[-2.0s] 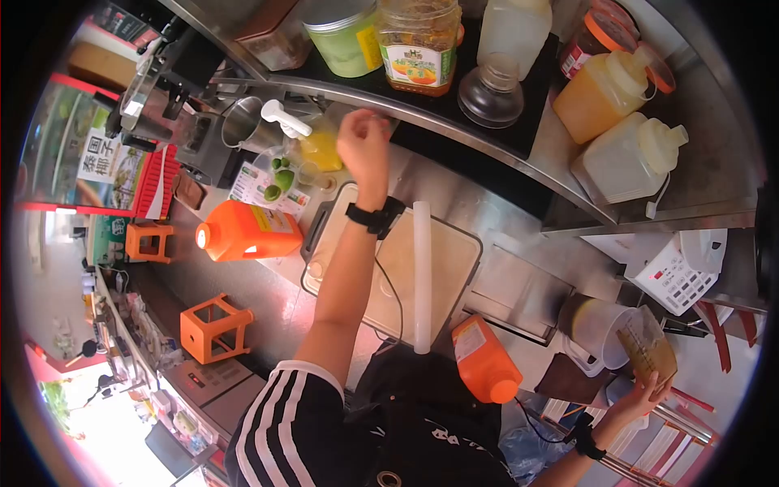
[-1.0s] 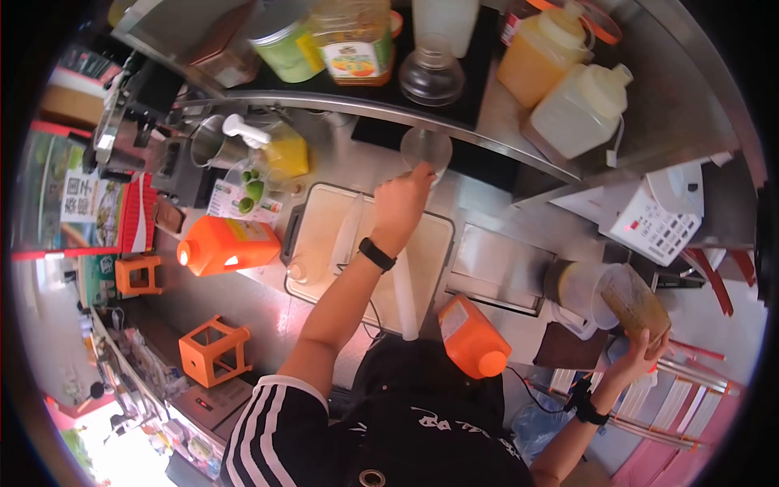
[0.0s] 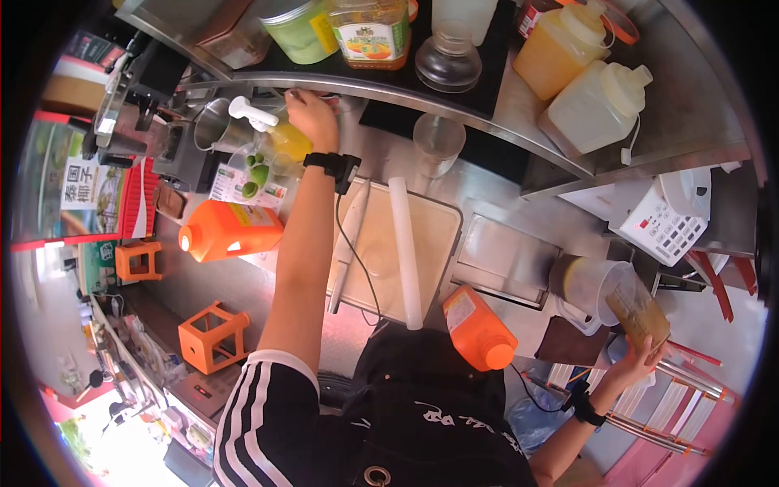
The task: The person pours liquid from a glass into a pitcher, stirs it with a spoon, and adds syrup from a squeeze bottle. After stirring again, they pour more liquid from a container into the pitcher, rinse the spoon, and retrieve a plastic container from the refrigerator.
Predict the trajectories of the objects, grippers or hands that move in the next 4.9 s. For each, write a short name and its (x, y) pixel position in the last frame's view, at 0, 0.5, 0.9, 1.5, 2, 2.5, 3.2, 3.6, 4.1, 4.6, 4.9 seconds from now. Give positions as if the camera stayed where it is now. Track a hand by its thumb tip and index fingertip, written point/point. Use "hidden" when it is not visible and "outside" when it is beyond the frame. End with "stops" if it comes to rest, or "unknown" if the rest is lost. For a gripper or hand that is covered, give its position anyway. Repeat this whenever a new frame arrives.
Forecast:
tall clear shaker cup with fruit pulp: (637, 308) (638, 311) (638, 322) (636, 338) (633, 329) (633, 331) (634, 338) (624, 302) (617, 293) (616, 297) (613, 285)
long metal bar spoon: hidden (304, 133) outside (620, 341) (620, 336) (628, 342) (698, 320) (646, 337) (633, 303) (635, 312) (630, 319)
left hand: (304, 86)/(308, 84) (284, 136)/(296, 138) outside (613, 358)/(627, 354) (619, 350)/(625, 349) (620, 356)/(638, 353) (616, 349)/(650, 342) (623, 313)/(617, 275) (619, 300)/(609, 260) (620, 294)/(616, 261) (616, 277)/(615, 249)
right hand: (653, 338)/(663, 333) (652, 338)/(661, 332) (640, 351)/(659, 350) (622, 355)/(652, 340) (640, 375)/(666, 359) (625, 372)/(644, 362) (678, 392)/(680, 382) (661, 382)/(660, 377) (656, 330)/(653, 326) (662, 332)/(659, 325) (641, 342)/(641, 335)

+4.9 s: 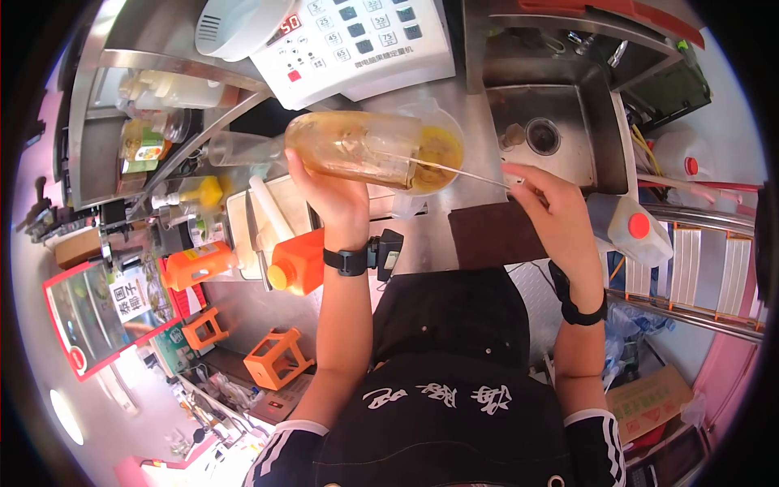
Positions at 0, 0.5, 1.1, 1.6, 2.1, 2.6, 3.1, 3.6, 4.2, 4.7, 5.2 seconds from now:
tall clear shaker cup with fruit pulp: (354, 149) (363, 138) (381, 150) (373, 147) (376, 148) (368, 145) (372, 144) (365, 151) (383, 140) (386, 138) (370, 135)
long metal bar spoon: (444, 168) (463, 155) (477, 173) (469, 161) (466, 146) (458, 167) (462, 155) (491, 152) (482, 161) (444, 156) (490, 176)
left hand: (286, 153)/(307, 121) (292, 147)/(312, 112) (338, 170)/(308, 117) (325, 169)/(300, 112) (316, 163)/(312, 112) (296, 153)/(306, 124) (298, 154)/(314, 124) (293, 158)/(295, 118) (325, 144)/(315, 98) (308, 140)/(312, 94) (318, 154)/(280, 117)
right hand: (518, 192)/(512, 179) (545, 193)/(548, 193) (535, 186)/(535, 183) (542, 173)/(543, 169) (525, 169)/(527, 167) (525, 205)/(520, 211) (521, 181)/(517, 183) (566, 170)/(562, 163) (555, 181)/(553, 178) (514, 171)/(511, 169) (565, 199)/(563, 200)

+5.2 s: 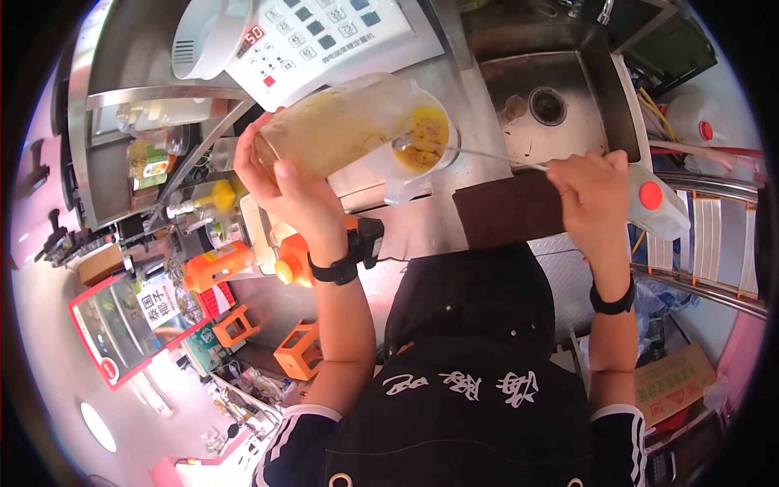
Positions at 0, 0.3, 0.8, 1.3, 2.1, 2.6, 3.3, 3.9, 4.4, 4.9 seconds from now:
tall clear shaker cup with fruit pulp: (335, 129) (349, 135) (319, 172) (319, 162) (353, 145) (305, 141) (565, 223) (587, 98) (574, 119) (544, 115)
long metal bar spoon: (475, 152) (475, 141) (495, 120) (501, 133) (454, 151) (512, 122) (577, 89) (605, 67) (580, 76) (527, 101)
left hand: (280, 156)/(252, 126) (319, 201)/(264, 139) (251, 201)/(279, 170) (266, 201)/(302, 175) (305, 189)/(272, 137) (257, 185)/(273, 157) (491, 282)/(514, 186) (574, 137)/(551, 96) (563, 154)/(550, 114) (545, 168)/(518, 137)
right hand: (560, 170)/(556, 171) (552, 160)/(543, 159) (581, 157)/(581, 162) (588, 197)/(581, 200) (541, 154)/(537, 147) (597, 159)/(595, 158) (652, 164)/(639, 175) (683, 164)/(669, 170) (661, 165)/(649, 171) (636, 169)/(625, 174)

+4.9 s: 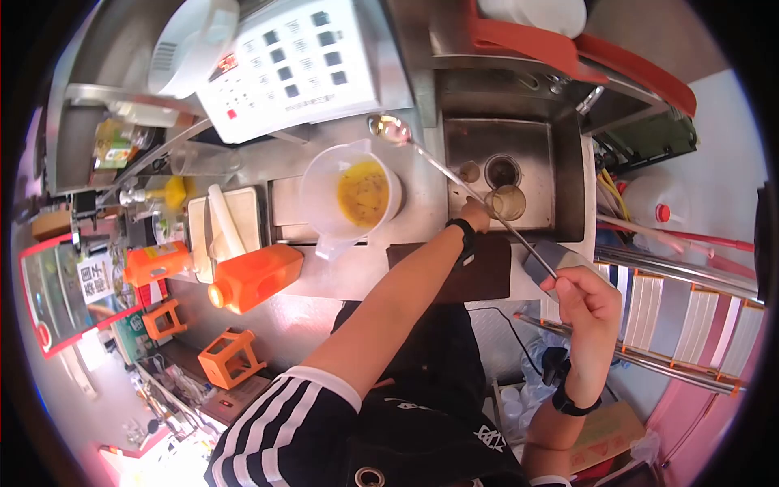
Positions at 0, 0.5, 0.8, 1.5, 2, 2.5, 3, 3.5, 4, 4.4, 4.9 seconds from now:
long metal bar spoon: (471, 194) (352, 224) (346, 193) hidden hidden hidden hidden hidden hidden hidden hidden
translucent plastic measuring pitcher: (351, 194) (351, 194) (351, 194) (347, 197) (341, 203) (340, 212) (341, 221) (343, 220) (342, 226) stops
left hand: (485, 235)/(466, 200) (397, 294)/(395, 273) (340, 248)/(313, 234) (336, 250)/(340, 242) (335, 252)/(338, 244) (332, 258)/(335, 249) (333, 267)/(336, 256) (332, 265)/(337, 253) (331, 269)/(338, 258) (339, 274)/(343, 262) (336, 277)/(340, 266)
right hand: (562, 276)/(550, 278) (392, 227)/(391, 223) (372, 199)/(379, 202) (359, 190)/(368, 190) (374, 201)/(386, 199) (414, 212)/(419, 215) (432, 200)/(438, 205) (431, 221)/(436, 227) (414, 193)/(419, 199) (398, 198)/(406, 203) (399, 214)/(403, 219)

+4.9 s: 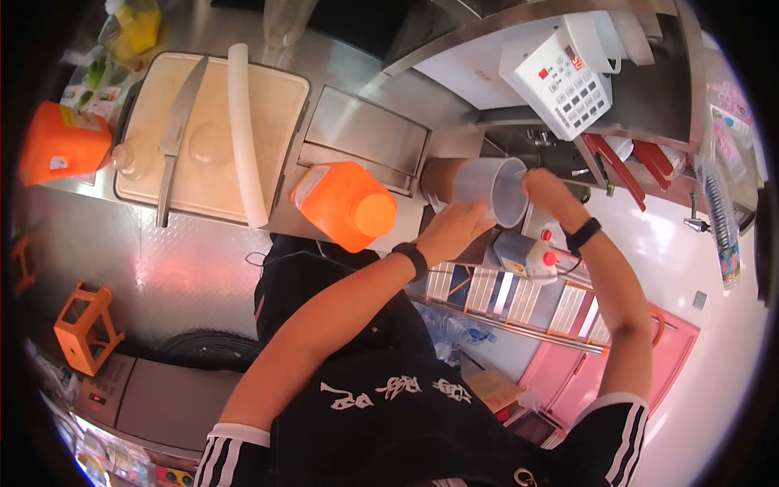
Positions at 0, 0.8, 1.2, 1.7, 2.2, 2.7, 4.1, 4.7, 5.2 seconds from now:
right hand: (526, 194)/(523, 197) (517, 204)/(515, 207) (516, 211)/(514, 213) (518, 205)/(515, 206) (528, 192)/(523, 193) (530, 193)/(525, 197) (538, 198)/(535, 204) (530, 216)/(527, 221) (536, 201)/(531, 207)

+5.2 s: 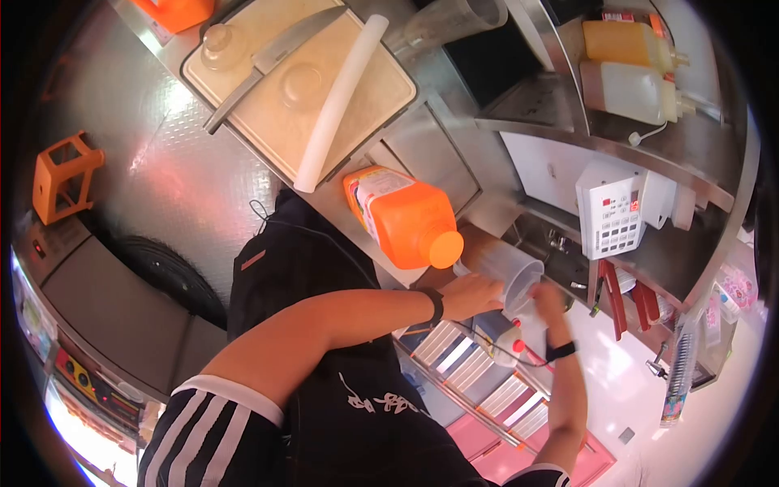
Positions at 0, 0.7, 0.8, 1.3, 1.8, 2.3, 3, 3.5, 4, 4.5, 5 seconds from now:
long metal bar spoon: hidden (537, 281) (537, 281) (539, 279) (541, 286) (531, 309) (528, 301) (535, 304) hidden hidden hidden
translucent plastic measuring pitcher: (500, 263) (503, 267) (502, 263) (503, 269) (513, 285) (512, 281) stops
left hand: (498, 309)/(494, 295) (499, 306)/(493, 293) (502, 303)/(495, 291) (500, 303)/(494, 292) (491, 306)/(488, 284) (485, 298)/(488, 283) (492, 302)/(488, 280) (494, 304)/(491, 285) (494, 305)/(491, 286) (493, 300)/(491, 282) (486, 298)/(485, 280)
right hand: (537, 294)/(530, 296) (550, 282)/(546, 285) (522, 296)/(519, 299) (543, 292)/(537, 281) (569, 280)/(553, 296) (530, 322)/(518, 320) (536, 313)/(515, 320) (553, 307)/(535, 314) (533, 313)/(519, 311) (551, 288)/(536, 294) (523, 312)/(514, 313)

